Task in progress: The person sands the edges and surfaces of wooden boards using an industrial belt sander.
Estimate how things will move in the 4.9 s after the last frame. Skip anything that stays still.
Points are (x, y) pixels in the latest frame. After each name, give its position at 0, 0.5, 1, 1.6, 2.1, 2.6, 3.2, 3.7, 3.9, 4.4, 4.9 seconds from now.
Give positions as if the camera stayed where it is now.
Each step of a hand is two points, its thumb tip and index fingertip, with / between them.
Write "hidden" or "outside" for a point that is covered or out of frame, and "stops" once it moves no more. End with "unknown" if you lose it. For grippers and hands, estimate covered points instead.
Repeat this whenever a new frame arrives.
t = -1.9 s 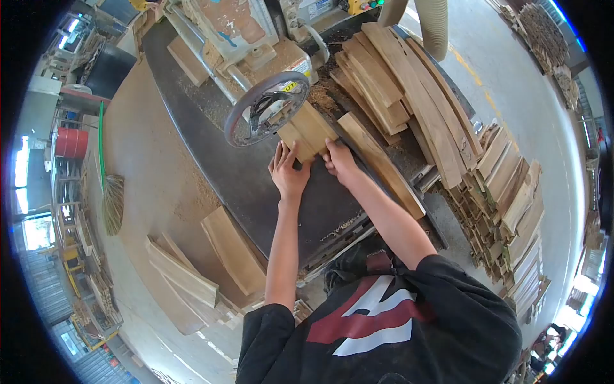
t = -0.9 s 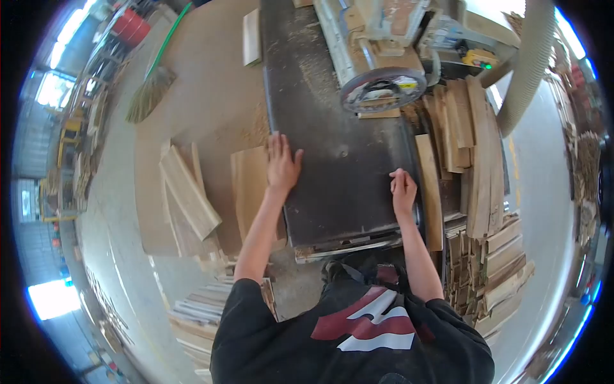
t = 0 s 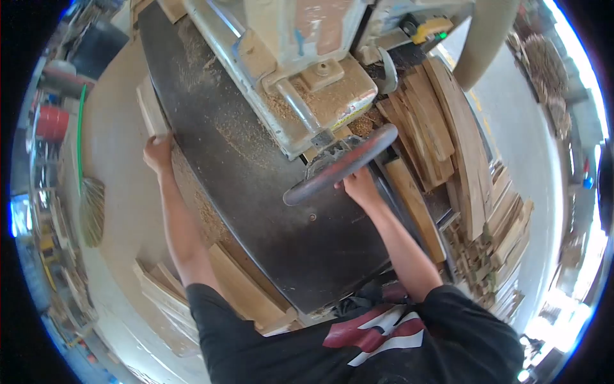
narrow rough-edged wooden board: (152, 108) (275, 244) (373, 257) (388, 209) (368, 180) hidden hidden hidden hidden hidden hidden
wide striped wooden board: (173, 9) (173, 9) (173, 9) (173, 9) (173, 9) (173, 9) (151, 69) (141, 100) (143, 100) (160, 107) (280, 266)
left hand: (167, 132)/(155, 136) (309, 245)/(279, 238) (376, 256)/(351, 237) (374, 197)/(346, 182) (338, 171)/(328, 165) (273, 204)/(255, 195) (173, 91)/(157, 93) (188, 87)/(173, 92) (154, 99)/(138, 114) (177, 123)/(159, 139) (310, 252)/(281, 255)
right hand: (342, 162)/(341, 151) (339, 189)/(336, 183) (382, 264)/(386, 279) (386, 210)/(383, 228) (358, 165)/(354, 184) (344, 186)/(339, 179) (349, 206)/(347, 198) (372, 188)/(370, 181) (439, 77)/(440, 71) (403, 31)/(407, 27) (364, 238)/(365, 228)

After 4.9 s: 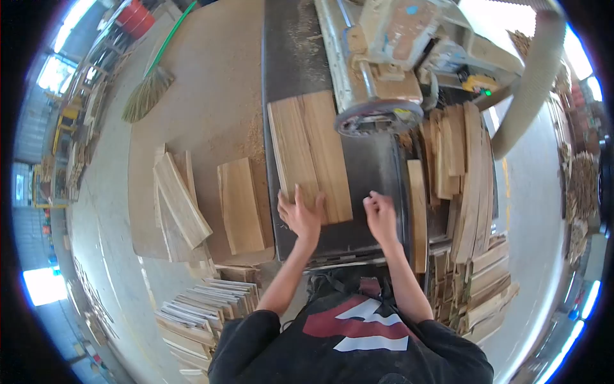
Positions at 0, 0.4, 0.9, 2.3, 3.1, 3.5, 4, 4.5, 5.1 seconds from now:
wide striped wooden board: (309, 158) (377, 227) (405, 230) (322, 116) outside stops
short brown wooden board: (241, 205) (241, 205) (241, 205) (240, 202) (375, 202) (379, 181) (377, 159) stops
left hand: (321, 196)/(298, 185) (340, 274)/(336, 247) (361, 258)/(359, 234) (264, 240)/(232, 225) (359, 254)/(363, 224) (370, 235)/(363, 198) (368, 203)/(358, 164) stops
right hand: (370, 201)/(373, 197) (373, 265)/(382, 270) (391, 247)/(381, 258) (378, 134)/(369, 142) (388, 246)/(378, 258) (395, 227)/(385, 236) (390, 200)/(378, 211) (387, 202)/(379, 211) (393, 197)/(381, 208)

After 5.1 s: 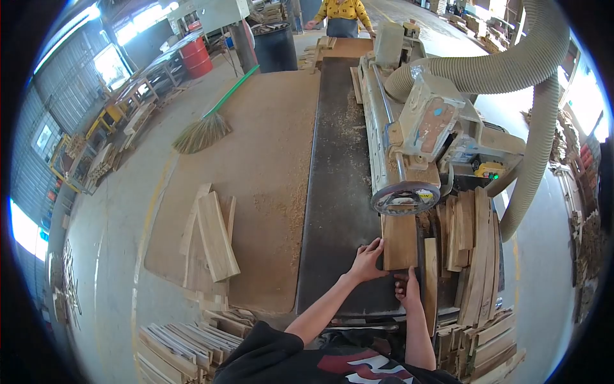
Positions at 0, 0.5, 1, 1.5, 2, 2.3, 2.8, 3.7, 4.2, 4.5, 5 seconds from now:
wide striped wooden board: (357, 84) (357, 84) (357, 84) (357, 84) (357, 84) (357, 84) (357, 84) (357, 84) (322, 102) (324, 106) (325, 196)
short brown wooden board: (399, 238) (399, 231) (398, 213) hidden hidden hidden hidden hidden hidden hidden hidden
pale narrow wooden plank: (217, 236) (217, 236) (217, 236) (217, 232) (336, 259) (376, 272) (404, 256) (401, 219) hidden hidden hidden
left hand: (385, 274)/(382, 238) (386, 257)/(383, 234) (369, 243)/(363, 230) (242, 266)/(217, 253) (341, 306)/(327, 289) (371, 318)/(369, 296) (390, 302)/(400, 277) (379, 231)/(373, 218) (319, 144)/(300, 124) (324, 129)/(303, 123) (294, 236)/(282, 211)
right hand: (409, 268)/(398, 277) (409, 249)/(402, 258) (403, 215)/(396, 218) (387, 263)/(388, 256) (380, 292)/(379, 294) (380, 316)/(379, 335) (409, 294)/(400, 305) (406, 224)/(399, 233) (384, 238)/(386, 236) (384, 238)/(388, 236) (392, 247)/(390, 248)

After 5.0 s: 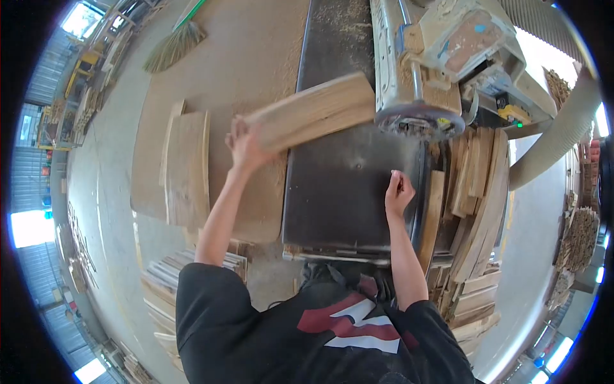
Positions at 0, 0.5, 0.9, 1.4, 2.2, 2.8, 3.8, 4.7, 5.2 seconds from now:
wide striped wooden board: (309, 113) (329, 173) (408, 239) (429, 229) (402, 156) (377, 91) (387, 55) (387, 55) hidden
thin wooden strip: hidden hidden hidden hidden (328, 23) (311, 32) (415, 193) (408, 130) (374, 76)
left hand: (277, 153)/(263, 123) (334, 191)/(305, 161) (348, 271)/(358, 234) (364, 261)/(376, 226) (373, 174)/(377, 138) (320, 65)/(301, 57) (399, 232)/(397, 229) (407, 143)/(403, 146) (299, 170)/(302, 163)
right hand: (394, 175)/(392, 175) (368, 226)/(376, 209) (385, 263)/(385, 254) (397, 253)/(399, 244) (408, 170)/(411, 164) (415, 141)/(421, 137) (407, 230)/(394, 241) (409, 180)/(402, 179) (390, 199)/(394, 193)

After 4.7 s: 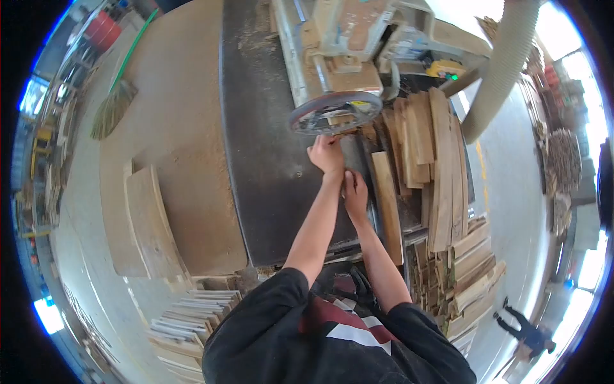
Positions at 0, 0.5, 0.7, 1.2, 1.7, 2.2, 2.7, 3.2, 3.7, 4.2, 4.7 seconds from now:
thin wooden strip: (340, 123) (296, 88) (278, 75) (234, 46) stops
wide wooden board with knot: (153, 223) (153, 223) (153, 223) (180, 223) (194, 233) (300, 220) (338, 192) (332, 161) (329, 145) (330, 145) (339, 156)
left hand: (339, 137)/(336, 140) (241, 197)/(242, 189) (157, 229)/(138, 234) (206, 258)/(186, 266) (208, 273)/(190, 262) (298, 281)/(276, 256) (321, 255)/(306, 220) (315, 217)/(300, 182) (313, 201)/(296, 168) (314, 201)/(294, 170) (318, 201)/(300, 172)
right hand: (350, 172)/(344, 172) (336, 197)/(340, 189) (334, 197)/(337, 190) (333, 197)/(336, 190) (322, 231)/(324, 234) (341, 265)/(348, 279) (367, 239)/(357, 251) (361, 201)/(352, 213) (358, 185)/(349, 198) stops

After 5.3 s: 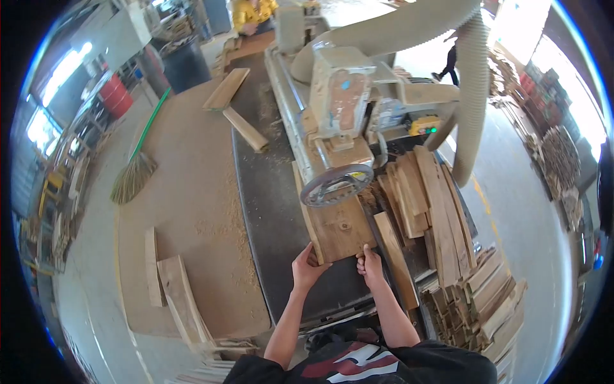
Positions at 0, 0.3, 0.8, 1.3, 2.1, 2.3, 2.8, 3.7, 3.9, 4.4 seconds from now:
thin wooden strip: (246, 129) (246, 129) (246, 129) (254, 141) (333, 269) (372, 270) (389, 231) (348, 210) (343, 207) hidden
wide wooden board with knot: (336, 219) (327, 202) (321, 189) (300, 150) (300, 150) (300, 150) hidden hidden hidden hidden
left hand: (330, 264)/(310, 241) (330, 263)/(313, 241) (320, 238)/(307, 228) (244, 157)/(235, 144) (338, 293)/(324, 273) (362, 293)/(351, 271) (369, 243)/(356, 231) (339, 215)/(343, 219) (336, 260)/(335, 257) (228, 237)/(223, 232)
right hand: (366, 245)/(359, 257) (366, 244)/(359, 256) (358, 222)/(350, 235) (338, 211)/(342, 208) (339, 309)/(344, 317) (362, 307)/(362, 315) (371, 265)/(364, 279) (352, 215)/(345, 223) (344, 201)/(340, 205) (315, 249)/(316, 235)

